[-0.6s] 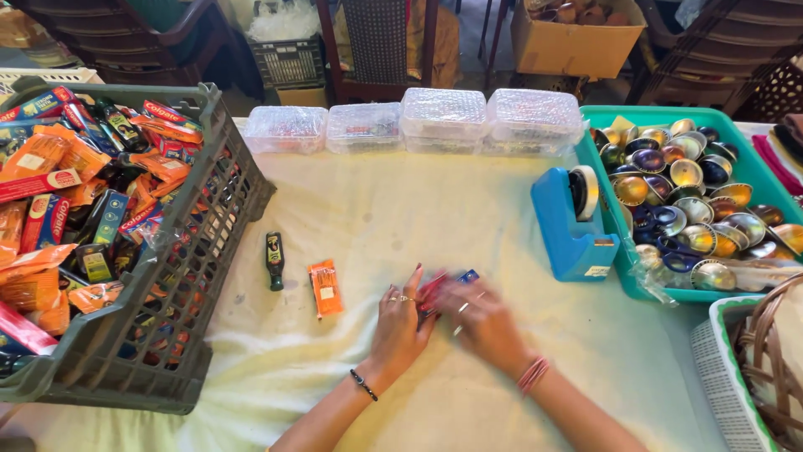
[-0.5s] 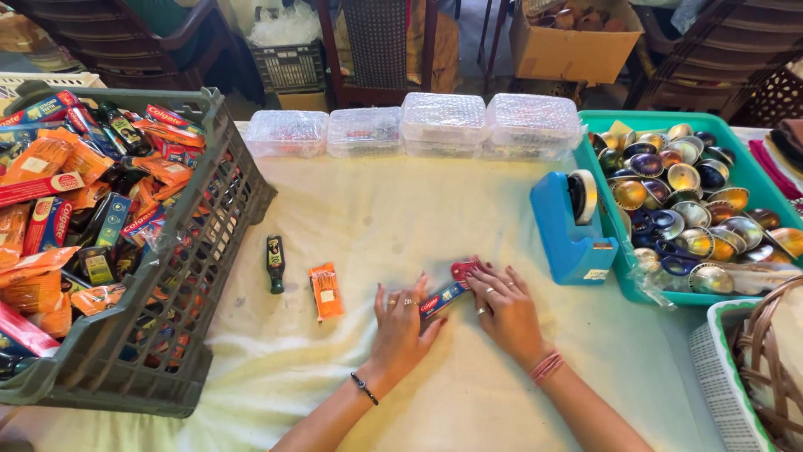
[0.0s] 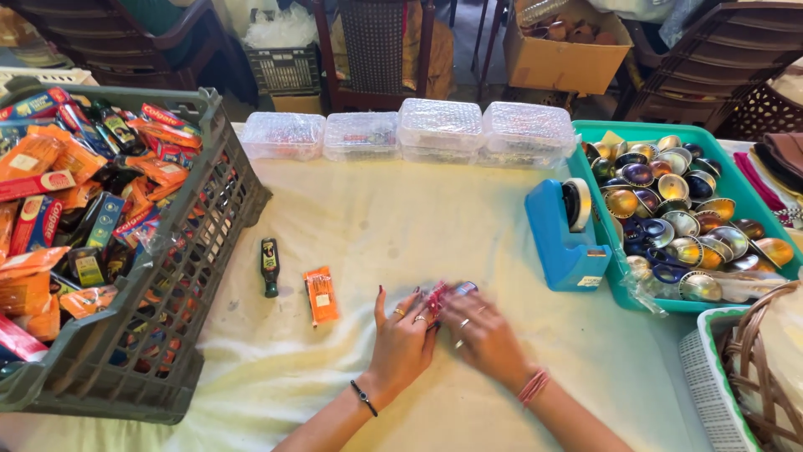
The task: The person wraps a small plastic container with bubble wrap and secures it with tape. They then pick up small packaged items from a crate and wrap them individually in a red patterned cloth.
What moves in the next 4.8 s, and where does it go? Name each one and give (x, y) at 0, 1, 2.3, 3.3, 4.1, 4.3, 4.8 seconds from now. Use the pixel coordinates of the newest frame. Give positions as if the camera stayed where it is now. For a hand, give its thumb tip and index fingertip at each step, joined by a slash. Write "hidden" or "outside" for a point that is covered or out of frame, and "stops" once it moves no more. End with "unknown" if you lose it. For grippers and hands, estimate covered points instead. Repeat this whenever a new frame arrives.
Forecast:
small blue and red toothpaste box: (445, 299) (439, 307) (444, 310) (431, 317) (439, 309) (361, 252) (286, 270)
red patterned cloth: (438, 299) (460, 285) (463, 283) (447, 313) (463, 298) (476, 311) (470, 312)
left hand: (434, 325)/(434, 302) (428, 326)/(424, 298) (434, 330)/(433, 290) (438, 323)/(428, 301) (436, 322)/(438, 293) (358, 265)/(349, 242) (333, 272)/(307, 271)
right hand: (463, 322)/(451, 302) (466, 313)/(458, 297) (480, 319)/(460, 295) (459, 324)/(454, 309) (473, 309)/(469, 296) (477, 303)/(471, 293) (470, 304)/(465, 296)

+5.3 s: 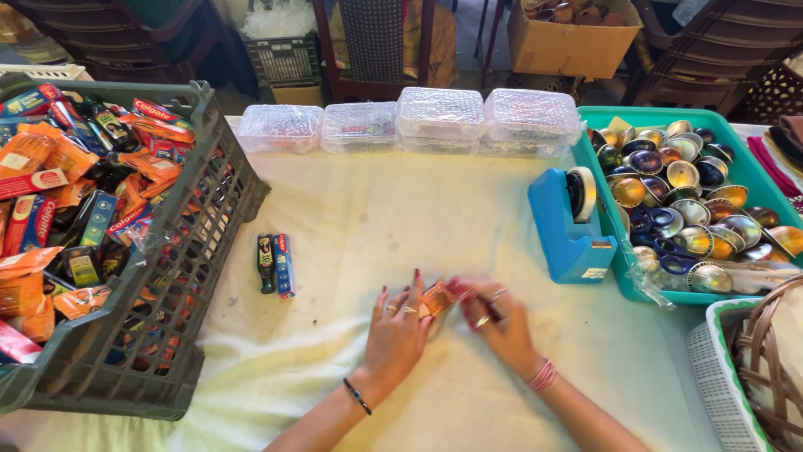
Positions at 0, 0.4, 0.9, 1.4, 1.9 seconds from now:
red patterned cloth: (462, 295) (445, 298) (454, 283) (449, 301) (480, 280)
left hand: (430, 322)/(418, 280) (427, 332)/(402, 270) (431, 331)/(404, 270) (432, 332)/(413, 278) (422, 318)/(427, 283)
right hand: (471, 304)/(462, 286) (453, 332)/(434, 304) (458, 335)/(436, 306) (464, 333)/(435, 313) (491, 291)/(484, 273)

